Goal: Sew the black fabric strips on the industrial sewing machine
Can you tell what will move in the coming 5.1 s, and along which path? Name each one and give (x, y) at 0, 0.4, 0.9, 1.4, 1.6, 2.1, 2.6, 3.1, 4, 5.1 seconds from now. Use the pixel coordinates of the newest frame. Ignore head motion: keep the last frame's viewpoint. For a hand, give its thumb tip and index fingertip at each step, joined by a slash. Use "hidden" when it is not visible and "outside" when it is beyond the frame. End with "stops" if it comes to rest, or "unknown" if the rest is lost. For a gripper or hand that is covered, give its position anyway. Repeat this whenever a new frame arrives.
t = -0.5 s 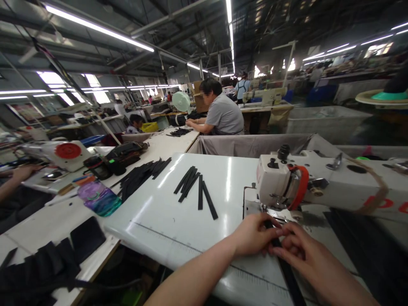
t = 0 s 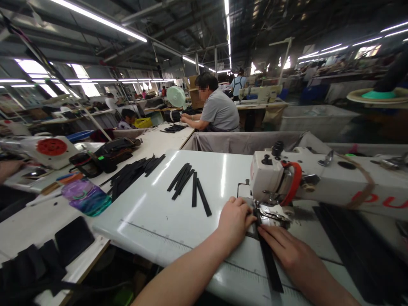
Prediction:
black fabric strip: (268, 257) (264, 252) (265, 251) (264, 249) (262, 239) (260, 220) (259, 210) (259, 209) (259, 207) (254, 206)
left hand: (258, 218)/(256, 216) (259, 217)/(261, 223) (258, 217)/(260, 223) (258, 214)/(261, 223) (257, 214)/(261, 222) (258, 215)/(262, 224) (260, 215)/(263, 222) (260, 214)/(261, 221) (261, 211)/(263, 217) (249, 207)/(256, 203)
right hand: (281, 244)/(260, 231) (277, 241)/(257, 226) (271, 236)/(256, 225) (278, 236)/(257, 223) (278, 236)/(261, 232) (275, 231)/(262, 228) (272, 230)/(260, 220) stops

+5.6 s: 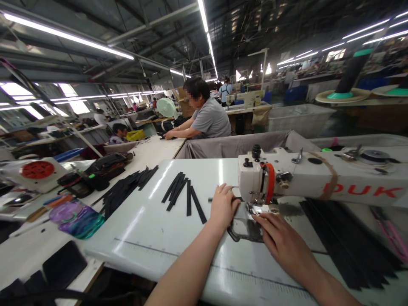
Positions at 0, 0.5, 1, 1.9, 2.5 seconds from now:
black fabric strip: (220, 200) (251, 245) (255, 241) (255, 238) (250, 219)
left hand: (238, 201)/(237, 202) (250, 225)/(249, 224) (250, 218)/(252, 217) (250, 216)/(252, 217) (248, 214)/(253, 217)
right hand: (266, 229)/(252, 218) (260, 232)/(250, 225) (261, 231)/(251, 221) (263, 230)/(253, 222) (266, 234)/(254, 230)

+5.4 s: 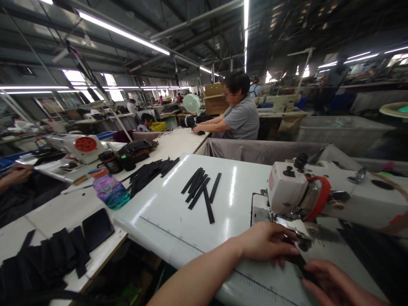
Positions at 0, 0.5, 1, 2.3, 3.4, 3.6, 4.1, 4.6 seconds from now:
black fabric strip: (305, 268) (277, 276) (278, 273) (277, 241) (276, 225) (275, 223) (265, 206) (283, 256)
left hand: (301, 255)/(300, 242) (272, 229)/(271, 227) (274, 228)/(274, 236) (272, 226)/(277, 234) (275, 225)/(278, 234) (276, 228)/(279, 237) (261, 207)/(264, 208) (273, 233)/(273, 232)

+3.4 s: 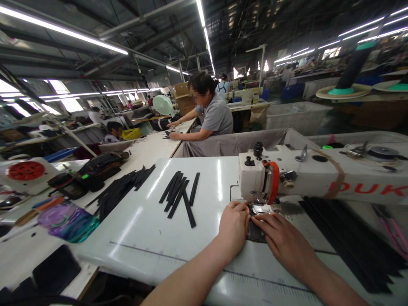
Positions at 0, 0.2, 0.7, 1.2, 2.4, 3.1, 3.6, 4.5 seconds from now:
black fabric strip: (251, 212) (251, 210) (241, 196) (260, 240) (256, 234) (252, 211) stops
left hand: (250, 213)/(255, 220) (252, 214)/(255, 223) (238, 198)/(241, 198) (250, 221)/(250, 219) (250, 214)/(254, 215) (252, 216)/(254, 218) (251, 216)/(253, 216) (251, 216)/(251, 213)
right hand: (269, 231)/(252, 221) (269, 231)/(252, 221) (268, 231)/(254, 224) (265, 232)/(251, 225) (264, 234)/(257, 232) (263, 230)/(254, 223) stops

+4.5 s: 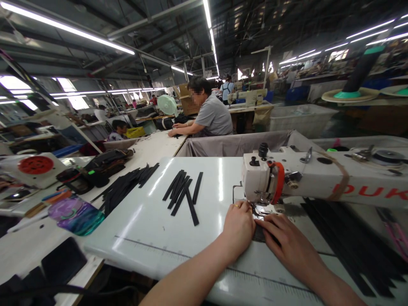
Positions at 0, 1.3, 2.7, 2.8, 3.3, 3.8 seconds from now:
black fabric strip: (253, 208) hidden (260, 242) (258, 241) (259, 244) (256, 240)
left hand: (253, 216)/(253, 213) (228, 194)/(228, 199) (252, 216)/(251, 221) (251, 214)/(253, 218) (252, 215)/(253, 219) (252, 215)/(251, 222)

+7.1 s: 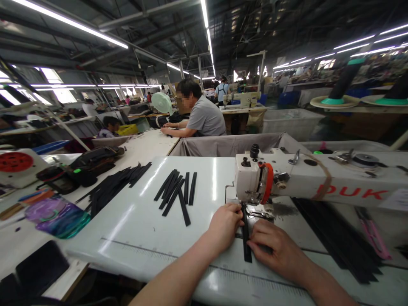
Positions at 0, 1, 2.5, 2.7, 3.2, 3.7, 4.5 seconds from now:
black fabric strip: (246, 234) (244, 212) (244, 208) (244, 208) (244, 207) (210, 204) (247, 251)
left hand: (242, 220)/(243, 224) (243, 214)/(244, 219) (245, 215)/(244, 218) (244, 214)/(244, 217) (241, 214)/(243, 217) (233, 200)/(232, 203) (244, 221)/(246, 223)
right hand: (251, 240)/(254, 251) (252, 226)/(246, 224) (254, 224)/(245, 218) (254, 224)/(244, 217) (255, 225)/(244, 218) (254, 225)/(245, 219) (252, 228)/(246, 221)

